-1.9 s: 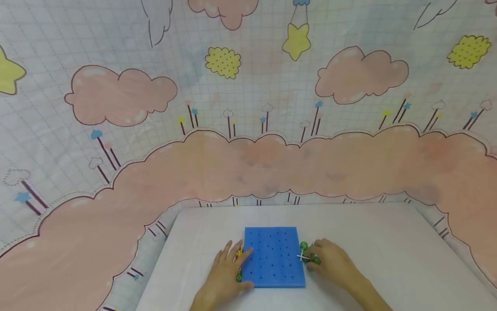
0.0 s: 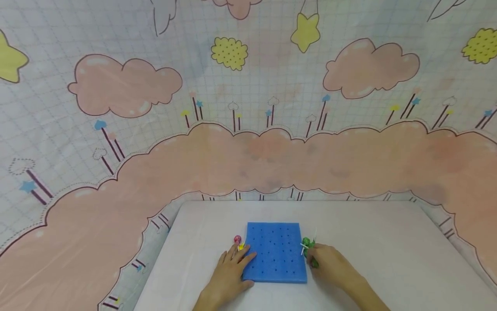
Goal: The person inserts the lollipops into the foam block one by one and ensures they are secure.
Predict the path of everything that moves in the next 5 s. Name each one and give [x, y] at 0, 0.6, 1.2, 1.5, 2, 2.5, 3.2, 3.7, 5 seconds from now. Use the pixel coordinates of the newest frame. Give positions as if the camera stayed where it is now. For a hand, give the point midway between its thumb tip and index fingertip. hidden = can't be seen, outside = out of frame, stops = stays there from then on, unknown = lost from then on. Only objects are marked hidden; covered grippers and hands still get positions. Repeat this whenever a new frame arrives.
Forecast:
green and red lollipop: [314, 262] [312, 254] [313, 249] [310, 244] [298, 233] [296, 230] [292, 226] [292, 225] [289, 228]
right hand: [305, 266] [300, 260] [300, 254] [297, 247] [290, 234] [288, 230] [284, 227] stops

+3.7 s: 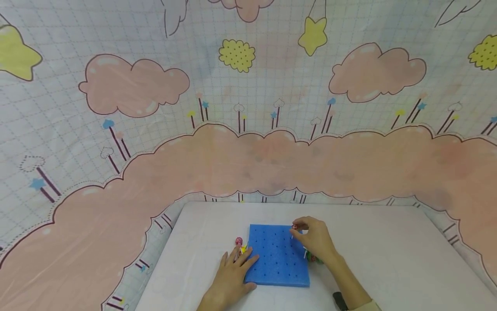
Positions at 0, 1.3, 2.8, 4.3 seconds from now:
right hand: [286, 228] [284, 231] [288, 231] [312, 249]

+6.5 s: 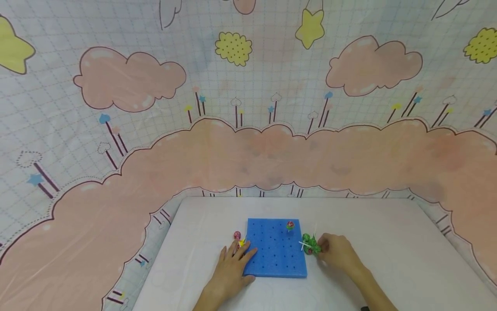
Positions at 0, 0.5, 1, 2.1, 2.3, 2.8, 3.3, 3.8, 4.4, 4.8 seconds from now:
green and red lollipop: [317, 248] [314, 241] [311, 238] [307, 229] [307, 228] [304, 228] [301, 227] [298, 226] [295, 225] [293, 224]
right hand: [313, 252] [310, 243] [309, 239] [303, 230] [302, 228] [297, 228] [296, 227] [292, 226] [289, 225] [286, 225]

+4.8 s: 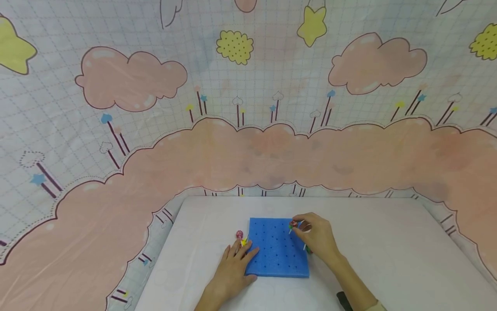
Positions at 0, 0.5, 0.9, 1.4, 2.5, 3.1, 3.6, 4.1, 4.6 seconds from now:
right hand: [288, 225] [285, 224] [283, 224] [281, 224] [280, 226] [279, 226] [285, 225] [297, 225] [301, 231]

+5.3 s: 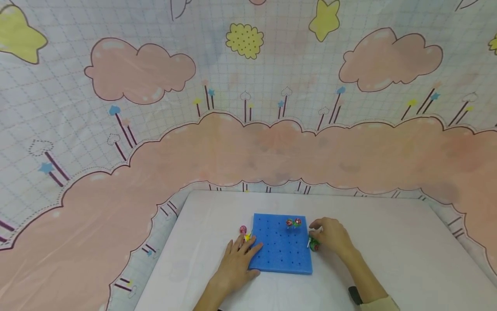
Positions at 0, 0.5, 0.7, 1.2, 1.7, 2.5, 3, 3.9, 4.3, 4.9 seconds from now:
green and red lollipop: [312, 236] [313, 234] [313, 234] [313, 233] [312, 229] [313, 225] [314, 223] [309, 223] [304, 223] [301, 223]
right hand: [305, 231] [306, 233] [306, 233] [306, 234] [305, 230] [306, 224] [306, 222] [302, 222] [299, 223] [294, 224]

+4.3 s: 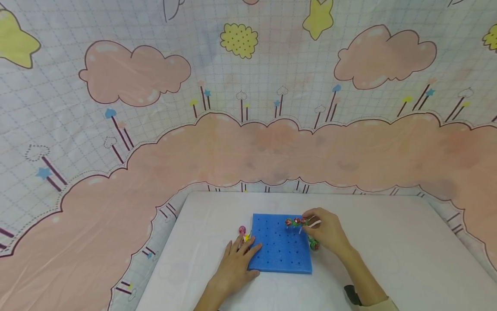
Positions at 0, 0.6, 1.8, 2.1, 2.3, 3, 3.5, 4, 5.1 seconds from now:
right hand: [297, 222] [293, 223] [291, 225] [291, 226] [291, 227] [289, 229] [289, 229] [292, 226] [307, 240]

